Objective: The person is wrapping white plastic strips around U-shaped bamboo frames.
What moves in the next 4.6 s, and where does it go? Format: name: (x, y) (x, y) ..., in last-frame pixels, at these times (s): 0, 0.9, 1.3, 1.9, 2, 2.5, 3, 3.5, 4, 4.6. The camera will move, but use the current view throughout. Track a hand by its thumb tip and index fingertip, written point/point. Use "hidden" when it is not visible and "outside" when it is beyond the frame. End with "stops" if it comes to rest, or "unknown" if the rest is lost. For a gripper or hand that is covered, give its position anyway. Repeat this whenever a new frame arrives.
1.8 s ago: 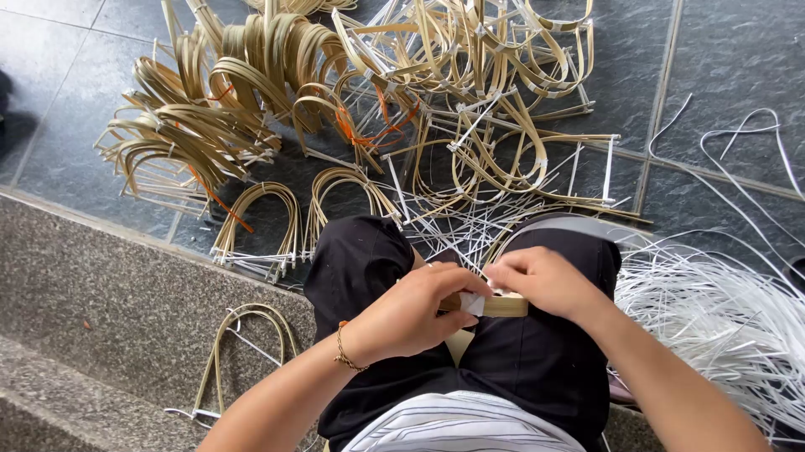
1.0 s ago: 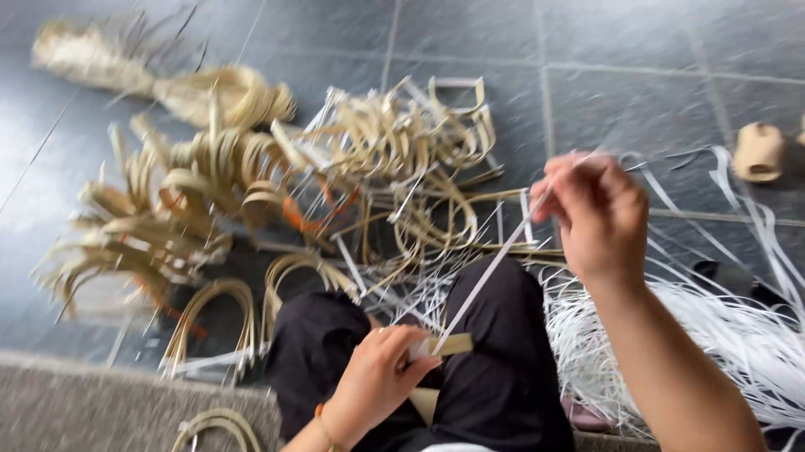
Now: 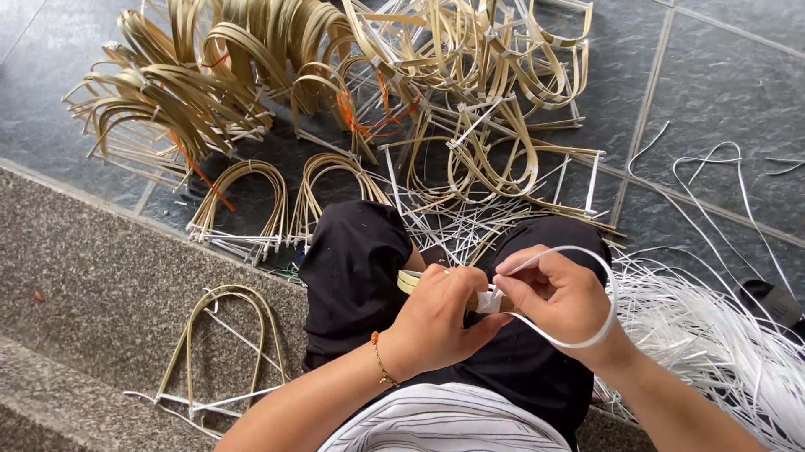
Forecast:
U-shaped bamboo frame with white crossbars: (478, 299) (471, 284) (498, 292) (508, 236) (525, 214) (523, 279) (504, 190) (552, 261) (473, 230) (525, 234)
white plastic strip: (609, 295) (493, 227) (474, 344) (639, 237) (686, 239) (585, 318) (503, 172) (445, 287) (515, 199) (492, 303)
left hand: (504, 323)/(484, 289) (491, 287)/(475, 259) (477, 285)/(466, 259) (501, 271)/(501, 259) (535, 320)/(510, 271) (486, 300)/(502, 271) (378, 177)/(387, 159) (446, 264)/(454, 268) (437, 265)/(444, 261) (465, 283)/(468, 278)
right hand: (504, 286)/(502, 275) (490, 315)/(489, 314) (604, 370)/(597, 351) (560, 270)/(538, 264) (570, 263)/(544, 249) (574, 325)/(546, 326) (630, 218)/(641, 193) (446, 267)/(453, 253) (615, 236)/(593, 235) (479, 306)/(477, 296)

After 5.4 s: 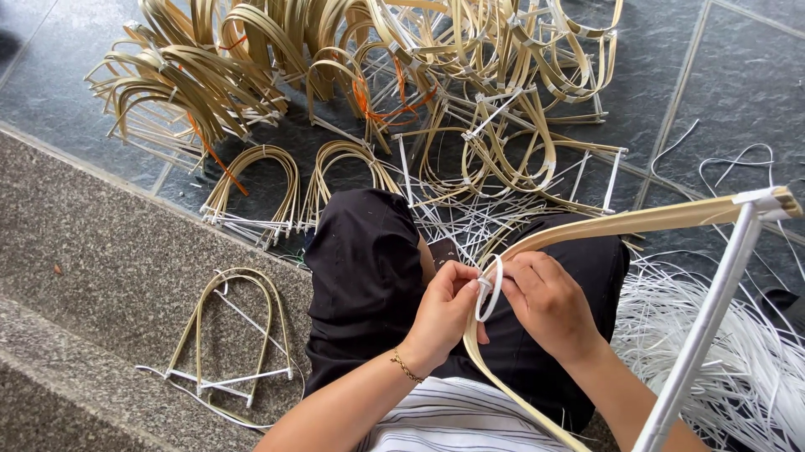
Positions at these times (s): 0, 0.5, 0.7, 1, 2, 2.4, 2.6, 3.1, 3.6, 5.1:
U-shaped bamboo frame with white crossbars: (541, 240) (546, 238) (547, 242) (541, 237) (566, 247) (543, 224) (536, 229) (546, 239) (493, 261) (498, 232)
white plastic strip: (496, 289) (502, 287) (504, 287) (469, 252) (493, 268) (488, 276) (497, 304) (493, 285) (549, 269) (552, 256)
left hand: (476, 281)/(481, 280) (478, 279)/(482, 279) (480, 280)/(482, 280) (478, 275)/(479, 275) (478, 274)/(479, 271) (469, 267)/(473, 265) (468, 271)/(473, 271) (480, 280)/(482, 279) (468, 277)/(466, 280) (485, 273)/(497, 291)
right hand: (499, 282)/(502, 271) (502, 279)/(505, 263) (502, 282)/(507, 267) (500, 282)/(511, 273) (508, 267)/(513, 257) (509, 297)/(515, 284) (541, 274)/(541, 249) (511, 271)/(517, 260) (611, 266)/(617, 266) unknown

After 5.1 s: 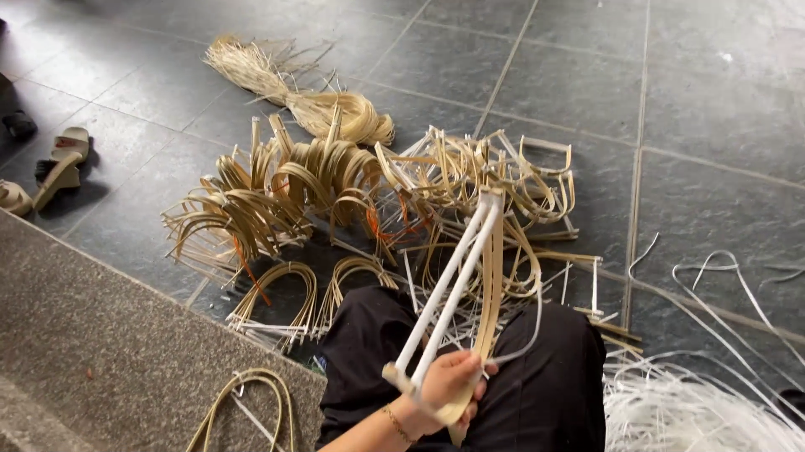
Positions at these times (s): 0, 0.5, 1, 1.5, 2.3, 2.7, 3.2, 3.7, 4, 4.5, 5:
U-shaped bamboo frame with white crossbars: (484, 314) (473, 298) (477, 317) (484, 330) (412, 268) (395, 295) (459, 285) (447, 295) (457, 331) (461, 338) (453, 341)
white plastic strip: hidden hidden hidden hidden hidden hidden (534, 346) (555, 328) (621, 339) (542, 293) (393, 413)
left hand: (477, 354)/(491, 371) (469, 346)/(484, 354) (471, 349)/(492, 338) (474, 354)/(498, 346) (378, 307)/(388, 316) (355, 326)/(346, 319) (433, 329)/(429, 321) (431, 331)/(428, 322) (423, 344)/(439, 315) (440, 352)/(441, 332) (441, 357)/(438, 332)

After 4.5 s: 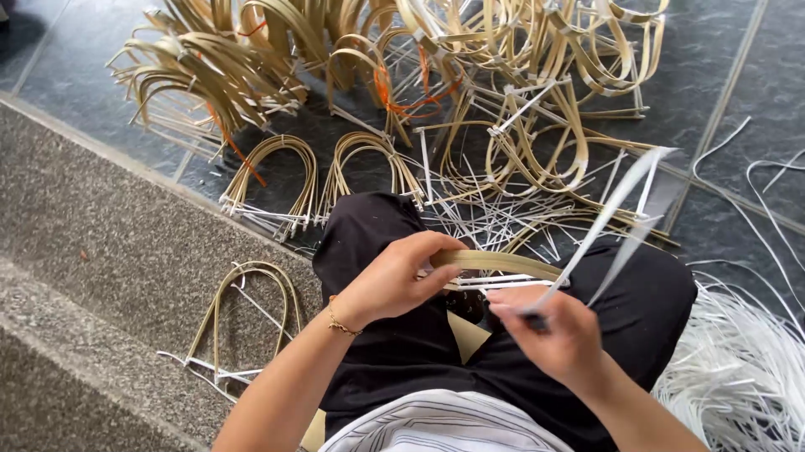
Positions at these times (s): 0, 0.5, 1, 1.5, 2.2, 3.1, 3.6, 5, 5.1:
U-shaped bamboo frame with white crossbars: (484, 261) (475, 264) (484, 281) (498, 293) (492, 271) (506, 291) (491, 281) (499, 282) (500, 284)
white plastic strip: (604, 220) (399, 335) (541, 163) (519, 195) (497, 357) (511, 225) (470, 298) (557, 263) (566, 283)
left hand: (457, 275)/(462, 252) (458, 282)/(458, 252) (462, 296)/(469, 271) (460, 302)/(470, 277) (465, 279)/(468, 261) (462, 301)/(476, 275) (470, 289)/(474, 269) (471, 305)/(481, 267) (467, 300)/(483, 264)
right hand: (496, 312)/(513, 303) (470, 295)/(470, 296) (467, 239)/(478, 251) (578, 135)/(581, 138) (477, 332)/(479, 322) (538, 172)/(537, 185) (476, 315)/(472, 314) (478, 245)/(480, 259) (476, 242)/(479, 258)

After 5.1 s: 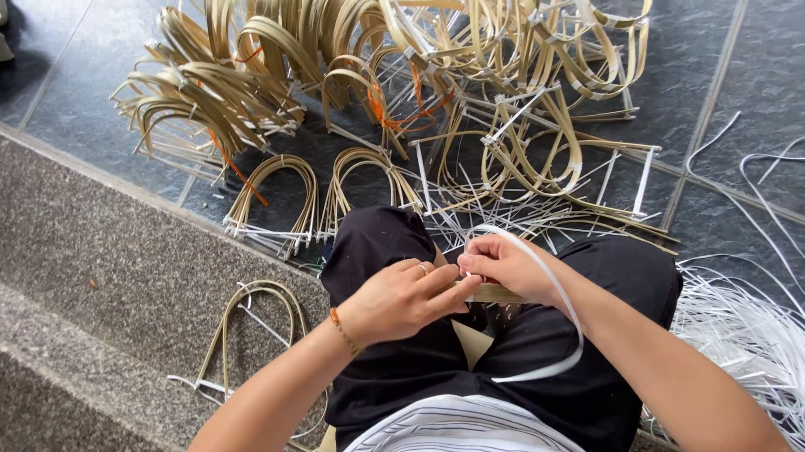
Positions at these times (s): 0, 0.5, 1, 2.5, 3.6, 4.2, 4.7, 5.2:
U-shaped bamboo frame with white crossbars: (493, 294) (491, 219) (377, 241) (503, 250) (521, 253) (521, 247) (522, 247) (497, 231)
white plastic strip: (560, 289) (447, 265) hidden (610, 272) (613, 280) (616, 274) (622, 257) (604, 263)
left hand: (462, 311)/(476, 275) (431, 256)/(445, 263) (386, 269)/(394, 273) (462, 287)/(465, 296) (463, 283)/(468, 293) (458, 276)/(464, 285) stops
right hand: (469, 252)/(473, 267) (493, 255)/(479, 245) unknown

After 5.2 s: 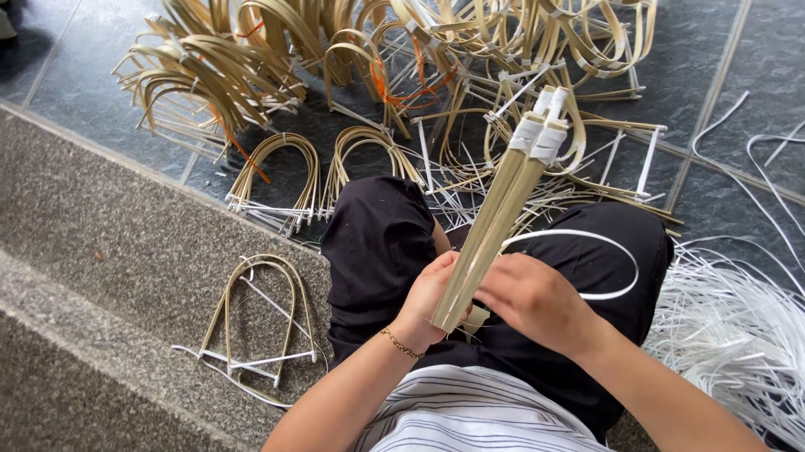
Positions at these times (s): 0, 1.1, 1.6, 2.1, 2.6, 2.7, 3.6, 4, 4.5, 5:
U-shaped bamboo frame with white crossbars: (501, 213) (430, 180) (459, 226) (456, 230) (478, 234) (483, 235) (493, 234) (427, 295) (391, 248) (427, 248)
white plastic strip: (610, 244) (539, 354) (557, 328) (525, 348) (497, 331) (502, 339) (545, 362) (513, 359) (528, 294) (684, 263)
left hand: (466, 262)/(469, 268) (448, 225)/(455, 230) (460, 230)/(471, 235) (455, 260)/(467, 238) (463, 251)/(488, 236) (469, 256)/(496, 243) (511, 281)/(507, 271) (463, 269)/(458, 261) (410, 229)/(404, 228) (386, 232)/(364, 187)
right hand: (483, 293)/(477, 277) (471, 303)/(467, 276) (617, 385)/(625, 355) (609, 439)/(628, 426) (598, 388)/(550, 394) (597, 376)/(545, 393) (658, 425)/(664, 403) (521, 310)/(496, 316) (641, 342)/(626, 364) outside

